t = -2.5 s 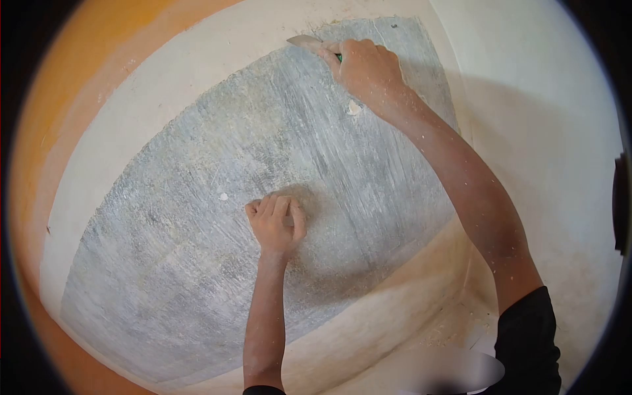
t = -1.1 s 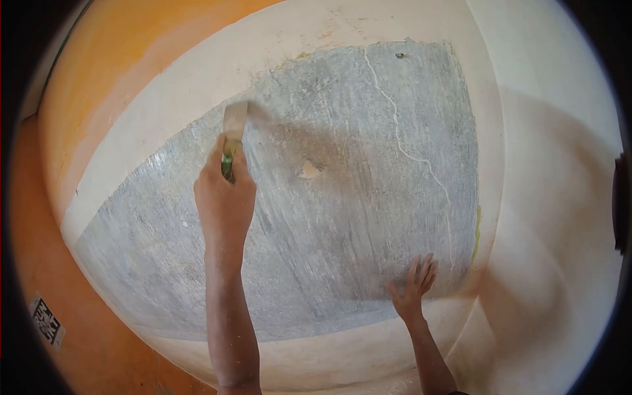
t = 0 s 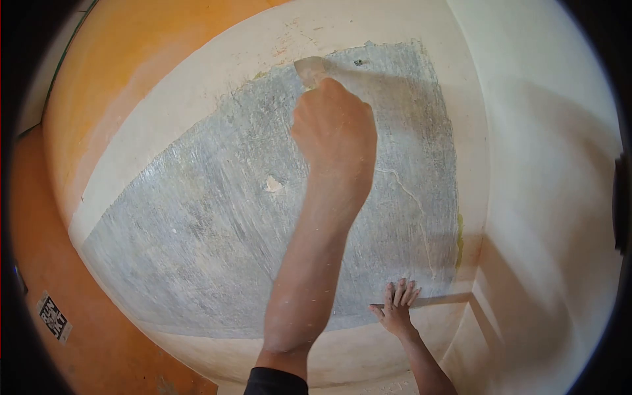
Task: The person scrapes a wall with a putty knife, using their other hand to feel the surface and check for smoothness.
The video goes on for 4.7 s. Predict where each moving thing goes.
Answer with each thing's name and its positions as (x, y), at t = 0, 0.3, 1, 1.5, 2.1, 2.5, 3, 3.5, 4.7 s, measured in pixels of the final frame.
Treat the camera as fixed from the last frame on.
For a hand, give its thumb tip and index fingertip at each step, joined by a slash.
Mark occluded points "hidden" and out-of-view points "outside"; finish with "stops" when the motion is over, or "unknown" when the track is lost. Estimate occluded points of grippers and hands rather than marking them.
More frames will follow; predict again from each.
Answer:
putty knife with green handle: (315, 79) (338, 86) (335, 77) (327, 72) (335, 72) (350, 74) (346, 78) (328, 81) (211, 143)
left hand: (340, 115)/(317, 91) (361, 115)/(353, 117) (351, 102)/(346, 93) (344, 107)/(341, 109) (355, 102)/(349, 103) (371, 106)/(367, 106) (367, 106)/(358, 101) (351, 101)/(340, 92) (209, 153)/(210, 144)
right hand: (370, 308)/(389, 284) (391, 298)/(404, 274) (435, 227)/(442, 205) (435, 225)/(441, 204) (435, 225)/(441, 205) (435, 226)/(442, 205) (435, 226)/(441, 206) (436, 226)/(442, 206) (368, 271)/(398, 245)

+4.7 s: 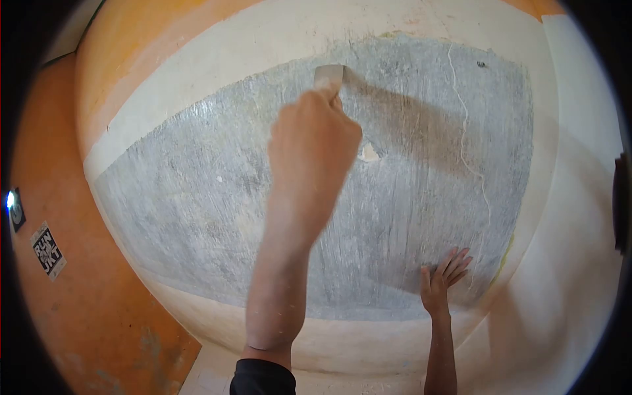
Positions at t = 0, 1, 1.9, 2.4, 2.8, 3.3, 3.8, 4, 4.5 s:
putty knife with green handle: (328, 84) (328, 75) (311, 69) (315, 78) (316, 75) (320, 70) (326, 59) (329, 56) (339, 56)
left hand: (326, 94)/(321, 85) (329, 94)/(328, 84) (308, 91)/(313, 81) (311, 98)/(320, 91) (308, 101)/(318, 105) (321, 90)/(326, 87) (335, 101)/(333, 99) (337, 89)/(336, 85) (348, 86)/(344, 77)
right hand: (422, 268)/(455, 249) (413, 264)/(437, 244) (414, 264)/(433, 246) (413, 264)/(433, 247) (414, 264)/(433, 247) (414, 265)/(432, 249) stops

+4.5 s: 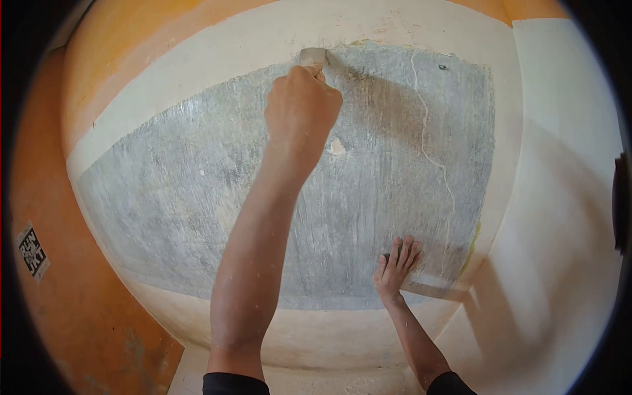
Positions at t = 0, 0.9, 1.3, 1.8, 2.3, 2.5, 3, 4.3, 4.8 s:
putty knife with green handle: (312, 63) (293, 79) (287, 73) (277, 74) (275, 81) (272, 93) (278, 84) (280, 71) (280, 76)
left hand: (318, 89)/(315, 81) (296, 91)/(293, 86) (291, 90)/(288, 90) (282, 92)/(278, 87) (282, 97)/(285, 84) (275, 113)/(270, 90) (280, 98)/(278, 97) (279, 87)/(279, 87) (283, 99)/(284, 98)
right hand: (382, 257)/(397, 239) (374, 265)/(396, 242) (388, 256)/(407, 235) (417, 227)/(430, 207) (419, 232)/(429, 212) stops

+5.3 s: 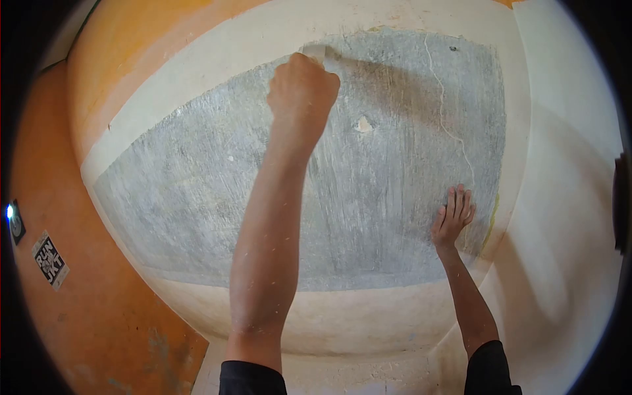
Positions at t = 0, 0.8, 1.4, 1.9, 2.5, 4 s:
putty knife with green handle: (313, 55) (329, 49) (313, 66) (304, 65) (305, 72) (279, 72)
left hand: (321, 70)/(317, 69) (336, 65)/(338, 76) (324, 82)/(318, 81) (308, 78)/(302, 83) (304, 84)/(307, 90) (286, 87)/(283, 82)
right hand: (444, 208)/(453, 189) (445, 208)/(451, 190) (445, 210)/(451, 191) (443, 209)/(450, 190) (442, 209)/(450, 190) (412, 206)/(425, 184)

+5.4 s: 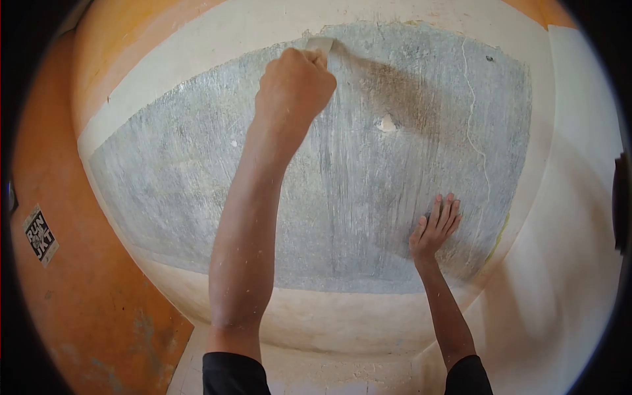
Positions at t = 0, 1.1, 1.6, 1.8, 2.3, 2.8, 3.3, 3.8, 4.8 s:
putty knife with green handle: (317, 51) (315, 46) (322, 44) (317, 47) (312, 51) (327, 59) (320, 41) (312, 103) (303, 82)
left hand: (322, 63)/(316, 61) (317, 64)/(317, 71) (324, 59)/(319, 58) (323, 54)/(314, 53) (319, 59)/(307, 61) (329, 64)/(318, 63) (333, 55)/(322, 55) (321, 121)/(311, 96) (218, 253)/(198, 243)
right hand: (425, 218)/(440, 197) (423, 218)/(438, 197) (423, 219)/(437, 199) (423, 220)/(436, 199) (421, 221)/(433, 199) (421, 222)/(432, 200) (420, 222)/(431, 201) (344, 204)/(374, 170) (299, 103)/(315, 92)

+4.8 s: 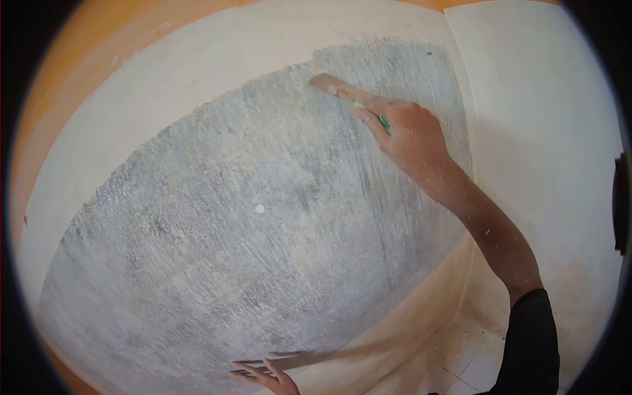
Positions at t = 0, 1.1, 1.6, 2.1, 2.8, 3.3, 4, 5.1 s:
putty knife with green handle: (354, 99) (334, 81) (335, 82) (340, 78) (324, 62) (326, 65) (334, 74) (334, 83)
right hand: (364, 119)/(364, 108) (345, 92)/(347, 82) (340, 91)/(348, 89) (344, 87)/(351, 91) (329, 83)/(332, 81) (333, 83)/(325, 78) (347, 90)/(354, 99) (339, 93)/(344, 91)

